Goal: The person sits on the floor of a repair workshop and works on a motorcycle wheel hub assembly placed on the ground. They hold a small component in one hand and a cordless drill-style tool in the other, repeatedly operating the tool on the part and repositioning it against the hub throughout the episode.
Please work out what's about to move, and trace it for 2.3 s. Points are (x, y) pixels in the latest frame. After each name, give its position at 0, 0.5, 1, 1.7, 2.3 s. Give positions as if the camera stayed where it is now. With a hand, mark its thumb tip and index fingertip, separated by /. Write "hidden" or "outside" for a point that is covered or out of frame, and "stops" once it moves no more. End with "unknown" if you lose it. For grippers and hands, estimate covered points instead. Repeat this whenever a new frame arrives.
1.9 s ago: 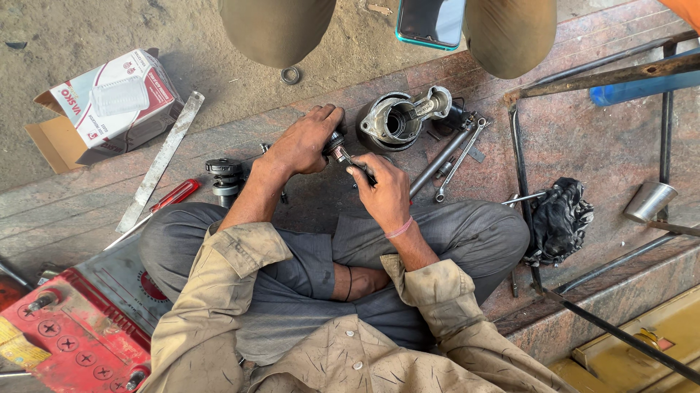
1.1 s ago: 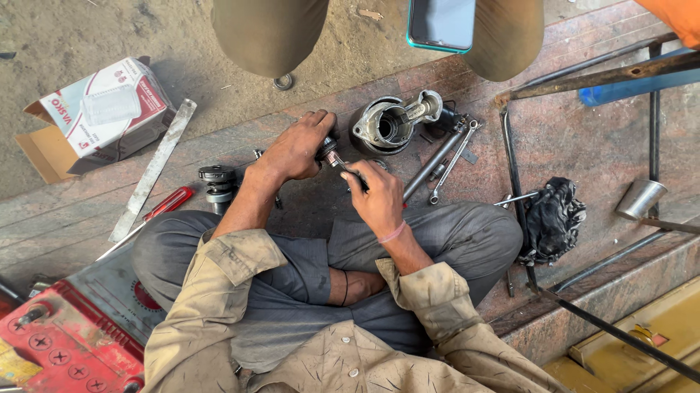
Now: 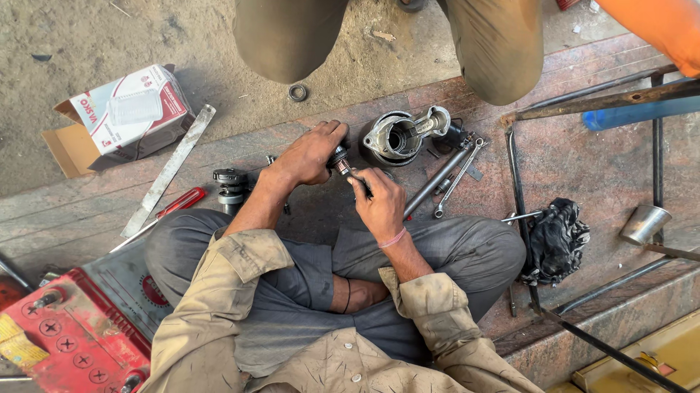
small dark-handled metal hand tool: (362, 183) (365, 189) (365, 192) (367, 196) (371, 195)
left hand: (321, 168)/(343, 131) (327, 170)/(346, 132) (330, 171)/(347, 138) (337, 172)/(352, 134) (336, 171)/(352, 137)

